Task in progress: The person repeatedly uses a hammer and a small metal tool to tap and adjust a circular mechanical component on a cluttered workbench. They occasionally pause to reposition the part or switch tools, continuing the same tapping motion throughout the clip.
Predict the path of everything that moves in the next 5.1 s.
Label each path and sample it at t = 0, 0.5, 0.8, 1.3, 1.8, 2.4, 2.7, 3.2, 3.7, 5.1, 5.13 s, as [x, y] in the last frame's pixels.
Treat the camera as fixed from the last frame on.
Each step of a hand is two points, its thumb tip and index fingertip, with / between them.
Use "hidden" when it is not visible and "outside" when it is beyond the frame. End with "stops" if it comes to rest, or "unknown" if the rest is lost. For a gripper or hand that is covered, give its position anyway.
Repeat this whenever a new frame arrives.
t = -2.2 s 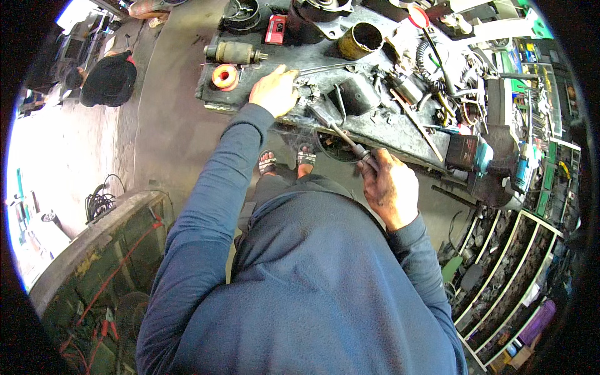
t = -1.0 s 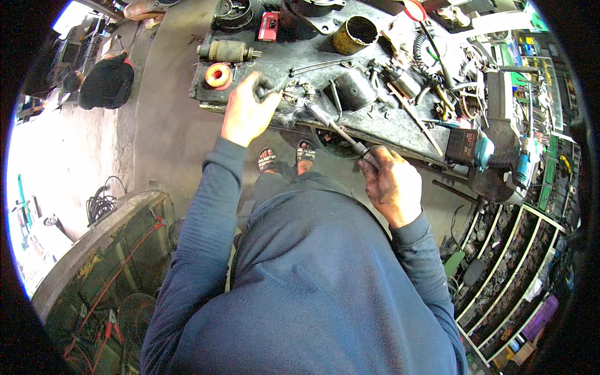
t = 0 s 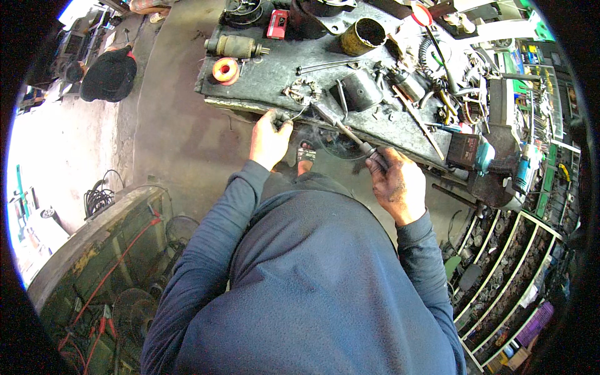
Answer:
large soldering iron with dark handle: [352, 137] [357, 139] [354, 137] [353, 140] [365, 140] [460, 50] [441, 7] [433, 18] stops
piece of solder wire: [296, 115] [300, 113] [300, 112] [302, 111] [294, 109] [211, 140] [213, 146] [195, 143] hidden [213, 134] [216, 129]
left hand: [289, 123]/[285, 120] [294, 120]/[290, 118] [293, 118]/[288, 117] [297, 114]/[293, 114] [291, 115]/[289, 112] [205, 150]/[206, 144] [206, 156]/[208, 154] [191, 152]/[192, 151] [187, 166]/[183, 164] [205, 135]/[207, 140] [208, 131]/[210, 136]
right hand: [370, 164]/[379, 155] [376, 165]/[384, 159] [372, 164]/[380, 158] [369, 164]/[378, 157] [384, 171]/[389, 163] [450, 82]/[443, 81] [431, 26]/[425, 29] [447, 14]/[456, 13] outside [456, 22]/[457, 13] [453, 50]/[453, 41]

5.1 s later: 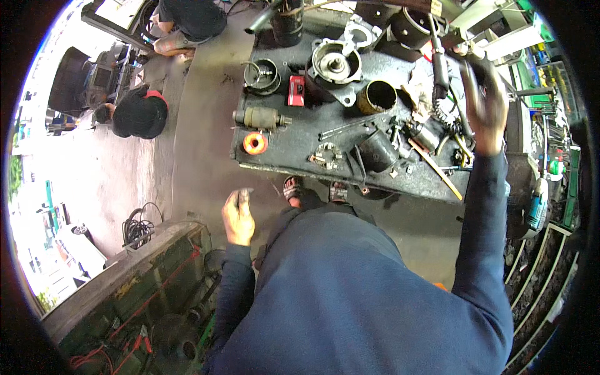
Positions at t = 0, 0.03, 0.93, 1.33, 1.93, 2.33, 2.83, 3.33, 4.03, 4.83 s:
piece of solder wire: [250, 190] [253, 186] [303, 154] [301, 163] [322, 174] [330, 172] hidden hidden hidden hidden
left hand: [244, 193]/[245, 194] [246, 189]/[248, 191] [303, 165]/[296, 145] [299, 164]/[291, 151] [312, 179]/[311, 159] [325, 178]/[323, 164] [316, 175]/[316, 149] [318, 172]/[318, 151] [318, 175]/[317, 157] [321, 172]/[317, 156]
right hand: [464, 67]/[465, 54] [463, 100]/[463, 88] [399, 217]/[402, 210] [374, 205]/[376, 192] [337, 192]/[334, 180] [337, 188]/[337, 179] [333, 187]/[332, 171] [336, 180]/[335, 169] [334, 172]/[334, 177] [334, 172]/[336, 172]

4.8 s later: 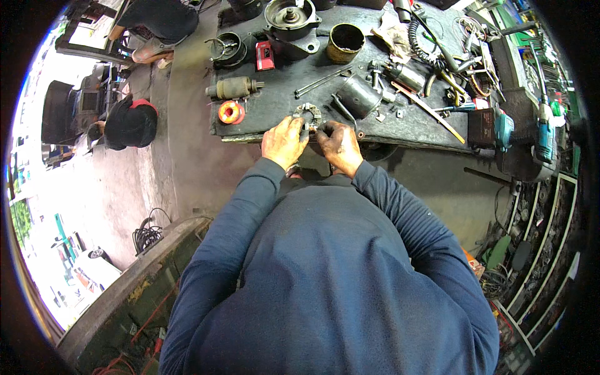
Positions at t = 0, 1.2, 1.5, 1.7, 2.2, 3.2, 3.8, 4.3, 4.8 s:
left hand: [307, 137]/[300, 121] [309, 135]/[307, 122] [308, 135]/[307, 123] [308, 136]/[306, 122] [304, 134]/[301, 119] [305, 133]/[300, 118] [292, 138]/[302, 125] [292, 137]/[300, 125] [302, 137]/[301, 123]
right hand: [319, 133]/[323, 134] [316, 130]/[324, 133] [316, 129]/[324, 132] [314, 129]/[323, 132] [327, 157]/[329, 156] [321, 159]/[319, 145] [326, 155]/[315, 131] stops

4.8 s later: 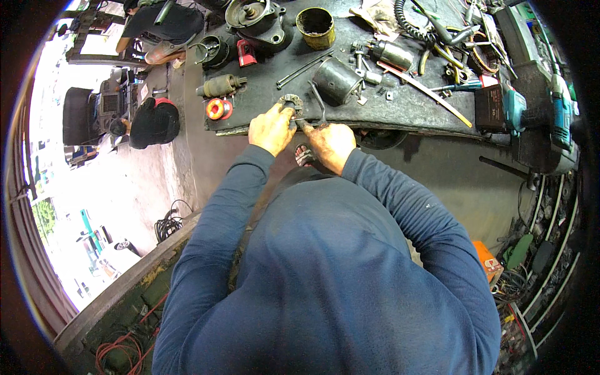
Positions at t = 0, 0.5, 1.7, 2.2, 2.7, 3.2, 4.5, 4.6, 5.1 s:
left hand: [291, 127]/[289, 113] [291, 125]/[286, 110] [286, 128]/[281, 110] [290, 126]/[280, 108] [290, 124]/[277, 105] [290, 121]/[276, 110] [291, 124]/[274, 115] [291, 126]/[273, 112] [294, 123]/[282, 106]
right hand: [314, 144]/[303, 122] [332, 153]/[326, 128] [343, 156]/[339, 136] [349, 159]/[345, 139] [335, 157]/[325, 134] [318, 145]/[301, 121] [323, 149]/[310, 121] [331, 150]/[321, 121] [357, 162]/[351, 136]

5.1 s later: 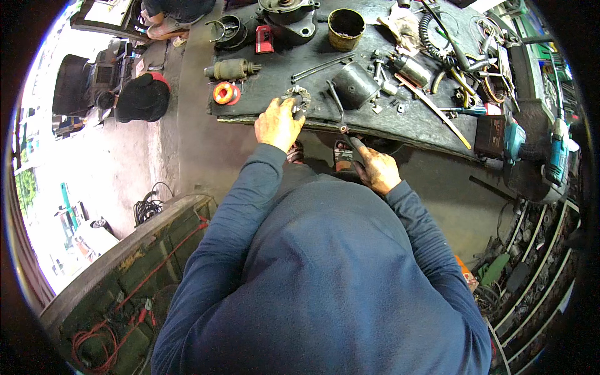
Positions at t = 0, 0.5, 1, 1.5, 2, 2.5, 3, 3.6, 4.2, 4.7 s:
piece of solder wire: hidden hidden hidden hidden hidden hidden hidden [307, 88] [339, 45] [344, 45]
left hand: [301, 119]/[291, 100] [300, 118]/[288, 100] [296, 117]/[283, 99] [297, 118]/[287, 100] [297, 118]/[286, 99] [285, 129]/[268, 110] [301, 139]/[302, 132] [292, 103]/[287, 100] [338, 59]/[331, 48] [338, 59]/[332, 51]
right hand: [356, 166]/[354, 140] [358, 166]/[356, 143] [358, 164]/[360, 153] [355, 165]/[358, 154] [355, 165]/[357, 154] [357, 167]/[358, 155] [308, 129]/[302, 121] [367, 72]/[373, 57] [396, 135]/[400, 119] [404, 126]/[410, 117]

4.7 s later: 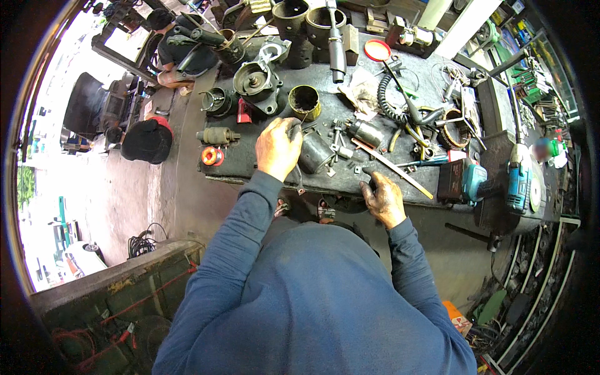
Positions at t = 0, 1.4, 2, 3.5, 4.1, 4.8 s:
large soldering iron with dark handle: [334, 31] [334, 31] hidden [348, 45] [304, 208] [301, 202]
piece of solder wire: [304, 118] [193, 202] hidden [236, 188] [270, 184] [268, 183]
left hand: [299, 131]/[295, 123] [187, 211]/[187, 213] [190, 237]/[191, 242] [226, 196]/[226, 196] [259, 199]/[256, 198] [261, 196]/[258, 194]
right hand: [363, 186]/[369, 176] outside [256, 13]/[254, 11] [378, 70]/[375, 80] [330, 235]/[348, 233] [327, 226]/[345, 226]

